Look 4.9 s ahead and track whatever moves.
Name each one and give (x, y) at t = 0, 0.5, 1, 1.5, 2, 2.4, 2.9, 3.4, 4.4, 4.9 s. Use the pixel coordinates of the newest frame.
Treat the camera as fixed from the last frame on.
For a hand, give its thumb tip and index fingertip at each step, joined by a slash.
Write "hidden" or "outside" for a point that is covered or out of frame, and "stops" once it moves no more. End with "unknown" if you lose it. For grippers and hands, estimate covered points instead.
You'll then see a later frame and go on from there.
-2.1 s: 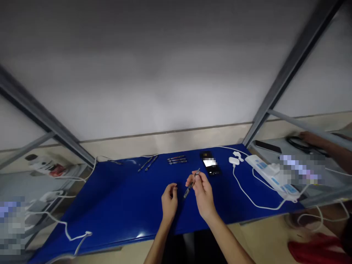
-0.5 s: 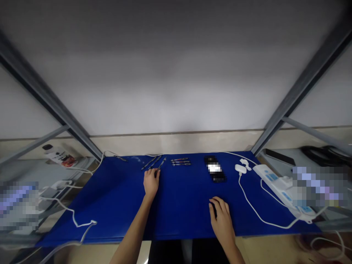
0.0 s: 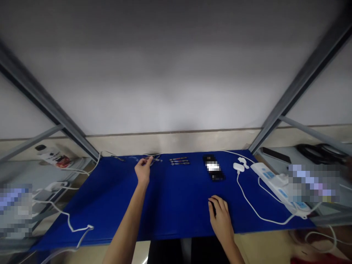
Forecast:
dark gel pen: (154, 160) (155, 164) (155, 169) (156, 174) stops
dark gel pen: (145, 165) (143, 166) (146, 169) (150, 172) (147, 175) stops
dark gel pen: (154, 163) (154, 165) (155, 166) (154, 170) stops
dark gel pen: (180, 164) (180, 164) (180, 164) (180, 164) (180, 164) (180, 164) (180, 164) (180, 164) (185, 199) (186, 201)
left hand: (151, 158)/(150, 159) (162, 159)/(161, 157) (155, 169)/(150, 167) (154, 183)/(148, 176) (155, 186)/(149, 178) (154, 186)/(147, 179) (153, 187)/(146, 180) (176, 179)/(179, 172) (180, 200)/(183, 202) (181, 199)/(180, 201)
right hand: (210, 204)/(208, 200) (211, 204)/(208, 200) (212, 202)/(210, 196) (216, 184)/(222, 177) (214, 176)/(218, 170) (213, 175)/(216, 168) (210, 175)/(220, 166) (198, 198)/(199, 185) (196, 207)/(191, 197) (197, 205)/(195, 205)

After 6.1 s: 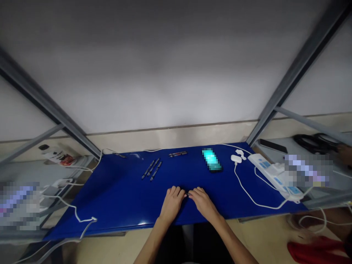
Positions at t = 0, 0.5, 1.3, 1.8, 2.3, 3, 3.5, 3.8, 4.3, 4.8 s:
dark gel pen: (185, 194) (185, 194) (185, 193) (185, 194) (186, 195) (186, 194) (185, 192) (185, 193) (179, 191) (179, 190)
short pen grip section: hidden hidden hidden hidden hidden hidden hidden hidden (200, 189) (202, 167)
left hand: (184, 195)/(184, 195) (184, 194)/(184, 195) (184, 194)/(184, 195) (186, 195)/(183, 196) (187, 195)/(183, 197) (186, 195)/(184, 196) (186, 195)/(184, 195) (185, 194)/(183, 196) (174, 189)/(173, 197) (175, 189)/(174, 197)
right hand: (190, 195)/(188, 195) (193, 192)/(192, 195) (191, 195)/(188, 181) (191, 194)/(188, 186) (192, 195)/(190, 195) (191, 195)/(190, 194) (191, 194)/(188, 192) (192, 194)/(189, 193) (202, 186)/(200, 186) (200, 186)/(203, 173)

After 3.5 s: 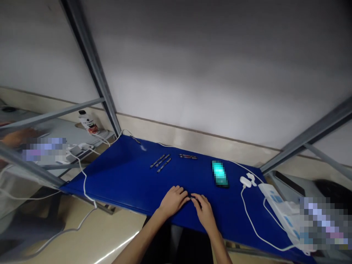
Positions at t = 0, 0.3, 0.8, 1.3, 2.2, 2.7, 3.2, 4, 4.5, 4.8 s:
dark gel pen: (188, 196) (188, 196) (182, 192) (183, 191) (183, 192) (183, 192) (183, 193) (183, 191) (183, 192) (184, 194)
short pen grip section: hidden hidden (206, 197) (214, 177) stops
left hand: (189, 199)/(186, 198) (188, 197)/(185, 199) (178, 189)/(176, 196) (179, 188)/(176, 196) (183, 189)/(179, 197) (183, 189)/(178, 197) (183, 190)/(178, 197) (183, 189)/(178, 197) (183, 190)/(178, 197) (188, 196)/(182, 198)
right hand: (194, 200)/(191, 197) (195, 199)/(192, 198) (207, 195)/(204, 196) (205, 194)/(211, 183) (198, 198)/(196, 201) (199, 198)/(198, 209) (198, 198)/(197, 204) (197, 199)/(197, 202) (198, 199)/(198, 204) (198, 197)/(196, 205)

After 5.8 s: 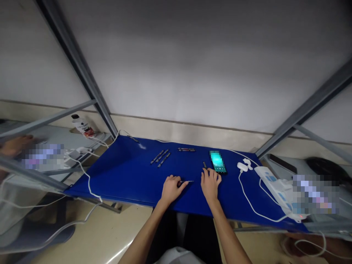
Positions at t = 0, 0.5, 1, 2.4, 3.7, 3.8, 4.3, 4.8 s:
dark gel pen: (182, 182) (182, 182) (182, 182) (183, 182) (188, 185) stops
short pen grip section: (205, 165) (197, 171) (198, 175) (198, 183) hidden hidden hidden hidden
left hand: (187, 182)/(179, 187) (187, 183)/(180, 187) (187, 182)/(180, 187) (187, 182)/(180, 187) (189, 186)/(188, 185) (190, 188)/(190, 183) (191, 189)/(189, 186) (191, 186)/(187, 186)
right hand: (203, 173)/(203, 168) (200, 175)/(198, 175) (201, 176)/(198, 174) (198, 184)/(196, 182) (193, 185)/(192, 187) (193, 185)/(195, 195) (193, 185)/(194, 194) (193, 185)/(192, 188)

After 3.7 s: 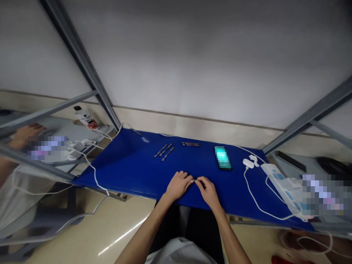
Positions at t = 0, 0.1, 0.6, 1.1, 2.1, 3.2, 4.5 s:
dark gel pen: (193, 180) (194, 182) (194, 181) (193, 180) (193, 181) (194, 174) (186, 173)
left hand: (193, 181)/(193, 180) (195, 184)/(194, 178) (195, 185)/(194, 181) (195, 182)/(191, 181) (194, 180)/(188, 180) (188, 176)/(192, 172) (193, 175)/(192, 174)
right hand: (198, 181)/(196, 183) (198, 181)/(199, 190) (197, 180)/(198, 189) (197, 180)/(196, 183) (197, 179)/(197, 187) (202, 175)/(200, 177) (197, 180)/(196, 170)

